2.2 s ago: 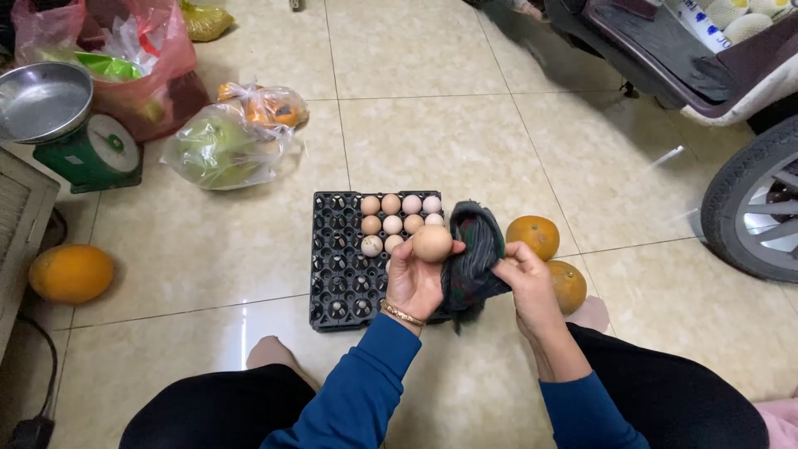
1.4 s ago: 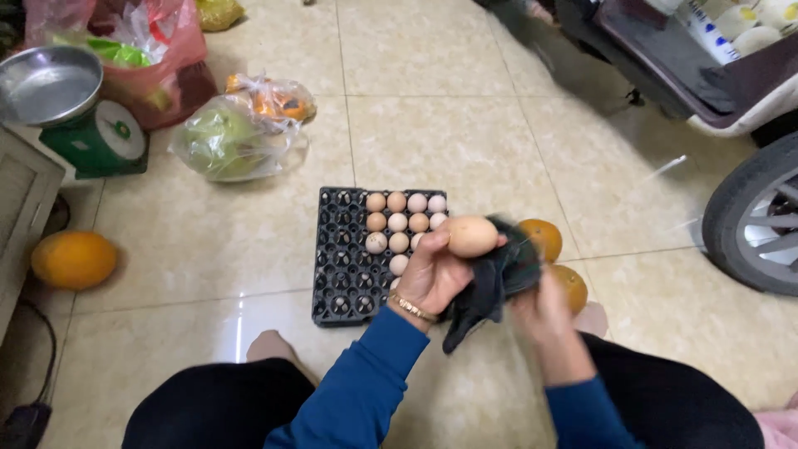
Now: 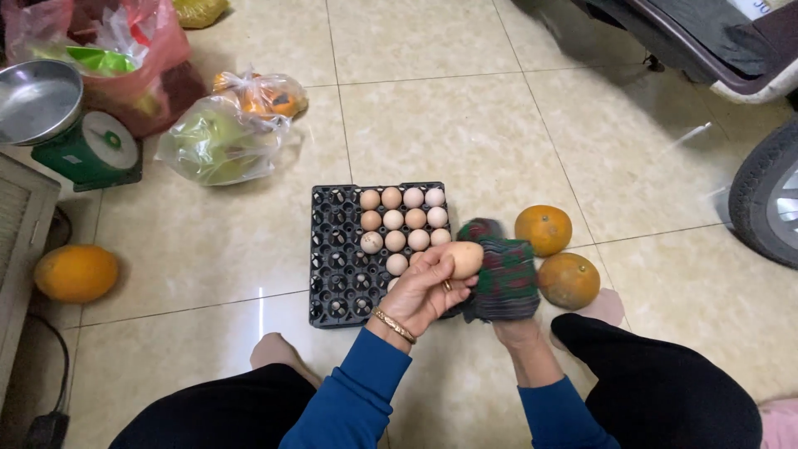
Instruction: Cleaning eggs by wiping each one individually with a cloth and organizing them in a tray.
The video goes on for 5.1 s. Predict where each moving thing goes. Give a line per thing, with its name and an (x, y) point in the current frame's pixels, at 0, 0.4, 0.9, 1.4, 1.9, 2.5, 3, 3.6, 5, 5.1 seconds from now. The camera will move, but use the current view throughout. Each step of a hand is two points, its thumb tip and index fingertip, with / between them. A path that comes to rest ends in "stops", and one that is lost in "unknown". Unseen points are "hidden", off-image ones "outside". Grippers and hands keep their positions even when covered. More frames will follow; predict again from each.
dark green plaid cloth: (501, 274) (491, 264) (480, 267) (475, 245) (460, 256) (461, 244) (454, 251) (457, 243) (473, 237) (483, 241)
brown egg: (461, 259) (469, 261) (448, 264) (458, 278) (456, 278) (454, 278) hidden hidden (468, 268) (473, 268)
left hand: (450, 259)/(458, 245) (458, 262)/(465, 247) (434, 244)/(456, 243) (449, 255)/(460, 252) (447, 252)/(452, 253) (448, 259)/(453, 256) (444, 244)/(454, 250) (430, 237)/(452, 239) (480, 288)/(442, 218) (491, 289)/(448, 223)
right hand: (525, 239)/(514, 242) (496, 250)/(487, 263) (488, 266)/(487, 284) (463, 250)/(468, 243) (434, 273)/(450, 244) (451, 256)/(459, 243) (437, 270)/(453, 249) (455, 250)/(466, 247) (468, 236)/(481, 223) (480, 238)/(493, 225)

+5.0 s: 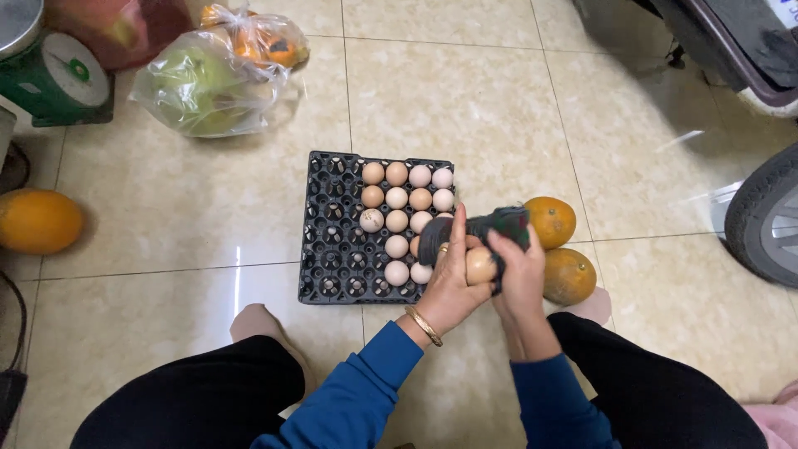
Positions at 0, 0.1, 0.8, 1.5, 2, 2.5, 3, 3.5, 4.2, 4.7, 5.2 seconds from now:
dark green plaid cloth: (491, 232) (500, 237) (490, 236) (465, 245) (463, 240) (465, 240) (462, 236) (456, 236) (491, 245) (479, 243) (482, 255)
brown egg: (480, 264) (485, 265) (468, 262) hidden hidden hidden hidden hidden (463, 255) (460, 262) (458, 265)
left hand: (489, 287)/(459, 207) (503, 291)/(462, 213) (461, 239)/(478, 241) (457, 230)/(465, 241) (456, 234)/(468, 245) (453, 233)/(464, 245) (450, 229)/(457, 242) (449, 223)/(464, 232) (448, 228)/(472, 236) (454, 230)/(463, 239) (454, 232)/(467, 238)
right hand: (487, 231)/(502, 218) (498, 235)/(514, 222) (498, 224)/(494, 224) (452, 262)/(466, 248) (453, 262)/(466, 246) (452, 255)/(467, 239) (453, 250)/(466, 237) (453, 241)/(473, 222) (518, 231)/(494, 222) (470, 253)/(469, 251) (467, 263)/(479, 275)

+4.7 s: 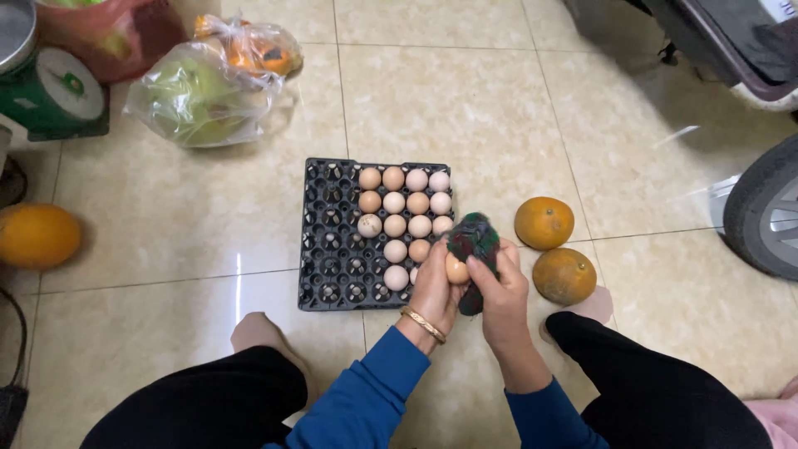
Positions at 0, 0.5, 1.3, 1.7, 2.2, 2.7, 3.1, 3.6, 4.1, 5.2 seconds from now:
left hand: (450, 235)/(459, 243) (450, 237)/(464, 242) (441, 233)/(462, 231) (434, 241)/(465, 263) (439, 229)/(468, 228) (447, 230)/(476, 244) (455, 237)/(468, 248) (452, 224)/(478, 228) (449, 234)/(475, 245) (458, 229)/(478, 240)
right hand: (467, 258)/(465, 256) (464, 267)/(477, 279) (462, 256)/(475, 259) (463, 262)/(483, 265) (471, 252)/(480, 259) (496, 235)/(500, 238) (477, 233)/(485, 235) (471, 276)/(489, 263) (454, 273)/(473, 260) (490, 233)/(504, 230)

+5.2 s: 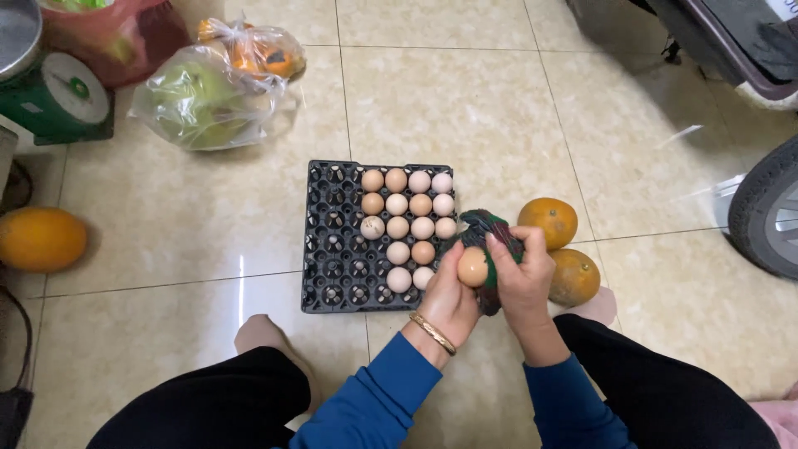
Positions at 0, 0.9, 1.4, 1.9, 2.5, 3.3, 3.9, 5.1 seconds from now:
dark green plaid cloth: (490, 247) (530, 268) (500, 257) (500, 256) (475, 245) (489, 260) (476, 262) (489, 254)
left hand: (460, 231)/(480, 242) (464, 237)/(479, 239) (457, 242)/(476, 241) (451, 242)/(455, 219) (454, 246)/(442, 213) (462, 241)/(461, 231) (456, 242)/(443, 211) (464, 240)/(476, 250)
right hand: (492, 235)/(507, 232) (556, 245)/(567, 254) (503, 238)/(521, 234) (509, 237)/(529, 234) (476, 263)/(495, 254) (490, 241)/(508, 238) (479, 269)/(501, 264) (492, 235)/(513, 233)

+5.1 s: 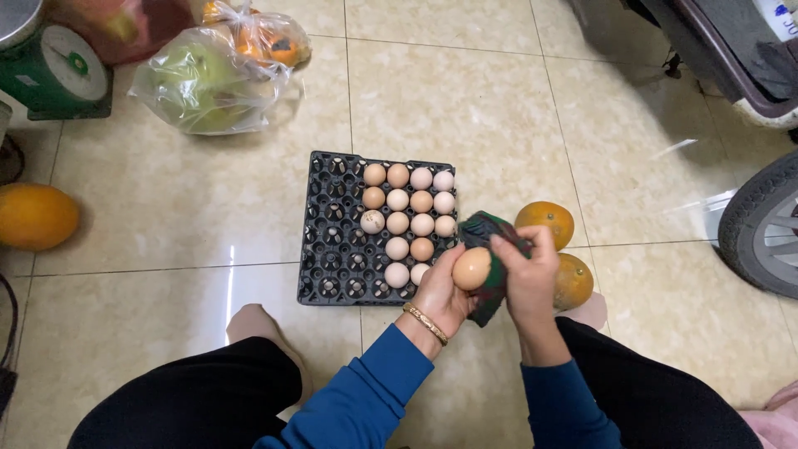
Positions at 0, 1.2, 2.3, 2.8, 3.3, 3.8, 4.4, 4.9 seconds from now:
dark green plaid cloth: (490, 254) (574, 283) (547, 251) (537, 265) (540, 270) (534, 264) stops
brown egg: (471, 268) (448, 255) (449, 245) stops
pale cream egg: (398, 222) (398, 222) (398, 222) (398, 222) (401, 221) (418, 190) (406, 201) (404, 221)
left hand: (465, 240)/(476, 251) (455, 276)/(448, 258) (373, 219)/(363, 206) (388, 224)/(375, 203) (407, 231)/(394, 215) (413, 200)/(410, 170) (413, 209)/(404, 181) (408, 234)/(403, 212)
right hand: (494, 236)/(514, 235) (618, 269)/(628, 271) (599, 240)/(584, 220) (582, 268)/(570, 253) (604, 287)/(591, 271) (588, 286)/(575, 269) (588, 295)/(575, 278) (597, 303)/(584, 287)

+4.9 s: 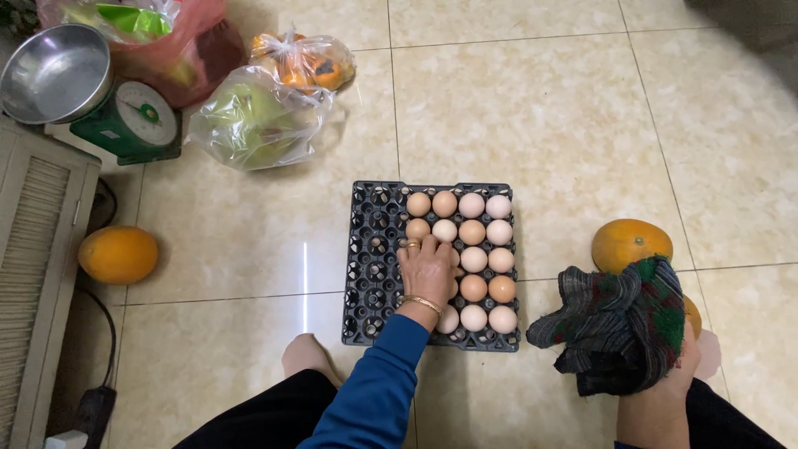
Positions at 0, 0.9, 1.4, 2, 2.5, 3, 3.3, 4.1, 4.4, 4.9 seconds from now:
dark green plaid cloth: (611, 324) (613, 327) (605, 325) (598, 343) (564, 341) (570, 344) (560, 342) (557, 351) (548, 355) (565, 354)
light tan egg: (471, 232) (474, 232) (489, 228) (504, 307) (520, 333) (532, 338) (531, 337) (528, 339) (523, 339) (540, 354)
left hand: (455, 274)/(446, 251) (480, 246)/(464, 222) (492, 236)/(480, 211) (492, 285)/(525, 295) (518, 306)/(537, 322) (530, 313)/(527, 325) (524, 309)/(534, 320) (521, 308)/(531, 333) (521, 311)/(535, 339) (539, 324)/(545, 348)
right hand: (707, 383)/(686, 356) (698, 378)/(679, 354) (640, 262)/(624, 244) (645, 319)/(638, 285) (576, 319)/(591, 307) (577, 326)/(600, 317) (566, 326)/(592, 316) (560, 337)/(584, 333) (547, 349)/(574, 343) (568, 336)/(594, 332)

